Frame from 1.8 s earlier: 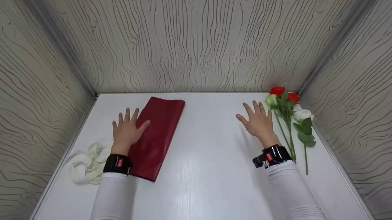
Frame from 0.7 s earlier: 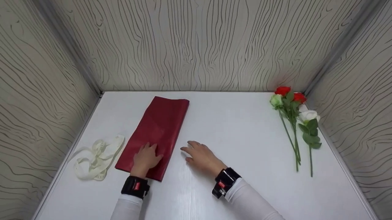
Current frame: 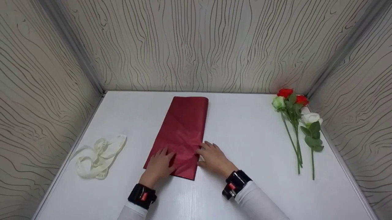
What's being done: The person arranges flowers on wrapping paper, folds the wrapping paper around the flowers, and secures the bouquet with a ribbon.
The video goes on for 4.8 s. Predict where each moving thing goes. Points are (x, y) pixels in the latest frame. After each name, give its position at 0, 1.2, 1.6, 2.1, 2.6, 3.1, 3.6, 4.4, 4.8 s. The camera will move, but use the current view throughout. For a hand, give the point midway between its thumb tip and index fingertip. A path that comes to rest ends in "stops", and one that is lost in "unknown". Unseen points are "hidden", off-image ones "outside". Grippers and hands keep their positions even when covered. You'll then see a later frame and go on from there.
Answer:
burgundy wrapping paper: (182, 136) (210, 136) (209, 135) (209, 136) (209, 136) (210, 136) (224, 131) stops
left hand: (181, 165) (201, 178) (195, 173) (195, 174) (194, 172) (198, 175) (195, 175) (192, 173) (191, 171)
right hand: (200, 163) (210, 166) (204, 171) (205, 167) (208, 163) (225, 152) (265, 143) (260, 146) (245, 159)

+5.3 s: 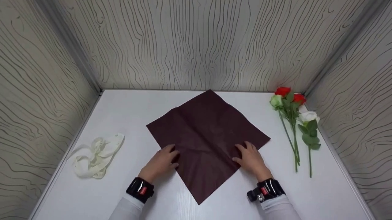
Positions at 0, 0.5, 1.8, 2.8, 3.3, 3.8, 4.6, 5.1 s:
red rose: (295, 125) (295, 125) (295, 125) (294, 125) (289, 122) (280, 104) (209, 109) (202, 115)
left hand: (184, 163) (177, 154) (175, 154) (175, 155) (175, 156) (175, 155) (178, 158) (178, 157)
right hand: (240, 156) (235, 151) (255, 142) (296, 157) (291, 149) (278, 135) (217, 136) (208, 137)

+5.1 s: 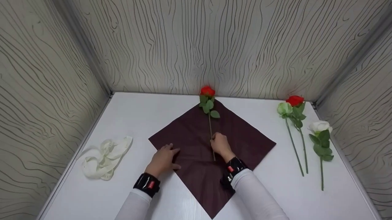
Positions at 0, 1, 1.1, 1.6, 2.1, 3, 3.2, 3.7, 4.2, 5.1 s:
red rose: (301, 131) (301, 131) (301, 131) (301, 131) (301, 131) (301, 131) (302, 132) (301, 129) (298, 123) (278, 111)
right hand: (216, 143) (211, 152) (211, 152) (210, 152) (237, 152) (309, 166) (309, 165) (307, 163) (302, 159) (280, 145)

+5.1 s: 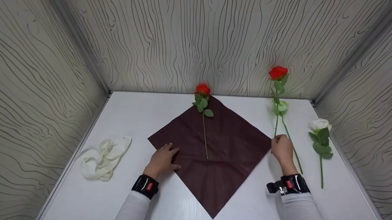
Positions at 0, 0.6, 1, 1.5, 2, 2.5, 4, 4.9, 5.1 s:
red rose: (278, 109) (245, 105) (232, 110) (220, 117) (218, 122) stops
right hand: (280, 143) (247, 140) (236, 143) (228, 147) (224, 145) (223, 146) (297, 154) (302, 167) (301, 167)

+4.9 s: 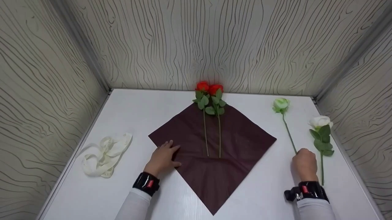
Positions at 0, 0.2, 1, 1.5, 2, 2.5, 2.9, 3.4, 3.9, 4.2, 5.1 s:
pale green rose: (290, 133) (289, 133) (254, 118) (218, 113) (210, 118) (208, 121) stops
white rose: (322, 147) (322, 147) (322, 147) (322, 147) (322, 147) (322, 147) (322, 147) (322, 147) (322, 147) (323, 147) (299, 131)
right hand: (302, 164) (302, 164) (265, 146) (227, 144) (216, 146) (216, 146) (225, 141) (279, 143) (325, 161) (327, 169) (298, 151)

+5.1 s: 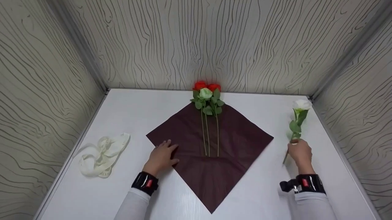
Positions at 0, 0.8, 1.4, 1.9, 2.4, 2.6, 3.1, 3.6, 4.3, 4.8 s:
white rose: (295, 130) (225, 115) (214, 117) (214, 120) stops
right hand: (295, 149) (229, 134) (219, 135) (219, 137) (217, 135) (220, 134) (240, 149) (248, 164) (242, 175) (242, 172)

